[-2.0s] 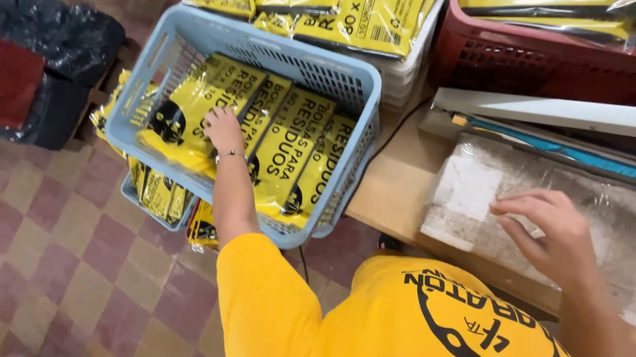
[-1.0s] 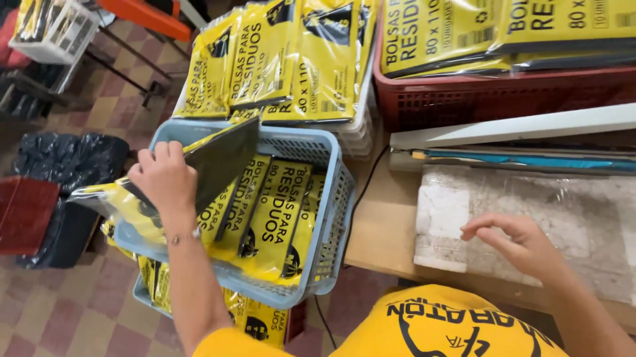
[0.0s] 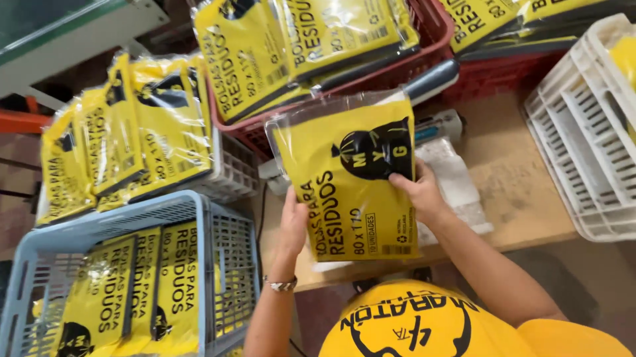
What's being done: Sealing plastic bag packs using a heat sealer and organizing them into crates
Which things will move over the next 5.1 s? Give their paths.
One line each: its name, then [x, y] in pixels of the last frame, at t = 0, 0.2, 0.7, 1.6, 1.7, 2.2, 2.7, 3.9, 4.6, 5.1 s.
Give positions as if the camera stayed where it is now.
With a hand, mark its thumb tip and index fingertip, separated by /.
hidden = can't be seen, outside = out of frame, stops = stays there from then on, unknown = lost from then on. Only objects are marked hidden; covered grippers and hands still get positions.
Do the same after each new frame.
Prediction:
yellow pack of trash bags: [350, 183] [369, 204] [373, 215] [375, 215] [376, 214] [375, 208] [373, 208] [374, 209] [374, 217] [378, 218]
white heat sealer arm with dark grip: [409, 93] [409, 93] [409, 93] [409, 93] [409, 93] [409, 93] [359, 131] [349, 161] [355, 157] [356, 153]
left hand: [305, 201]/[307, 180] [332, 193]/[326, 190] [317, 183]/[320, 188] [314, 178]/[314, 182] [313, 176]/[310, 180] [404, 194]/[382, 164] [405, 194]/[382, 163] [330, 186]/[313, 188] [336, 186]/[323, 197] [335, 186]/[323, 193]
right hand: [386, 175]/[395, 161] [395, 186]/[403, 167] [404, 139]/[405, 144] [400, 143]/[402, 141] [400, 144]/[403, 141] [396, 140]/[401, 138] [353, 99]/[366, 99] [370, 122]/[382, 129] [372, 121]/[379, 128] [374, 122]/[385, 128]

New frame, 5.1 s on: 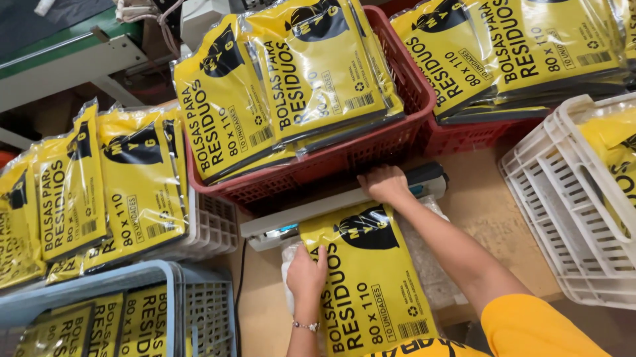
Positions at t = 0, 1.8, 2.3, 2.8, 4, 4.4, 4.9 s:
yellow pack of trash bags: [366, 280] hidden outside hidden hidden hidden hidden
yellow pack of trash bags: [55, 334] [55, 334] [55, 334] [55, 334] outside outside [345, 274]

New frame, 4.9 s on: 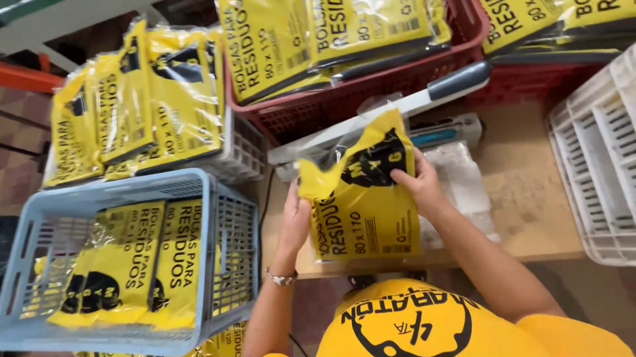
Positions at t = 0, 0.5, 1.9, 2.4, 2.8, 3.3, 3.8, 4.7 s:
yellow pack of trash bags: [361, 188] [380, 212] [384, 212] [382, 215] [383, 216] [383, 214] [384, 212] [388, 210]
white heat sealer arm with dark grip: [383, 114] [383, 114] [371, 132] [370, 136] [369, 137] [369, 136] [370, 135] [380, 112]
left hand: [310, 198]/[303, 171] [332, 170]/[332, 174] [322, 161]/[321, 166] [324, 162]/[322, 168] [324, 164]/[323, 169] [329, 164]/[326, 170] [349, 172]/[323, 168] [352, 177]/[346, 170]
right hand: [388, 175]/[399, 146] [415, 153]/[416, 152] [367, 115]/[382, 120] [364, 119]/[381, 126] [366, 120]/[379, 126] [365, 121]/[381, 127] [365, 121]/[380, 125] [423, 190]/[438, 171]

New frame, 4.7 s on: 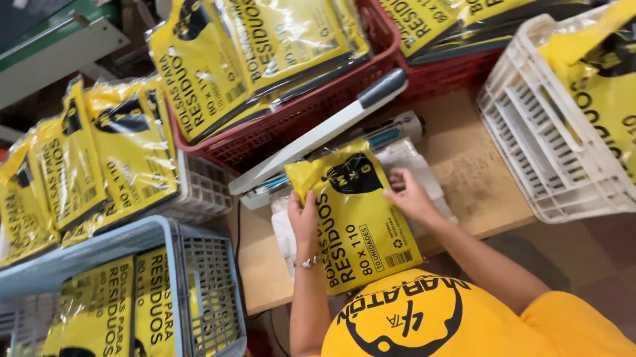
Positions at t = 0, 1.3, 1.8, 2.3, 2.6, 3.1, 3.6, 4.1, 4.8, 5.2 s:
yellow pack of trash bags: [94, 312] [94, 312] [102, 318] [24, 327] [53, 304] [281, 193] [337, 211] [352, 226] [351, 219] [351, 220]
left hand: [314, 192]/[308, 187] [130, 312]/[126, 313] [129, 297]/[123, 296] outside [63, 284]/[50, 292] [199, 234]/[210, 200] [294, 214]/[295, 206] [295, 195]/[296, 197] [286, 188]/[285, 193] [285, 190]/[284, 195]

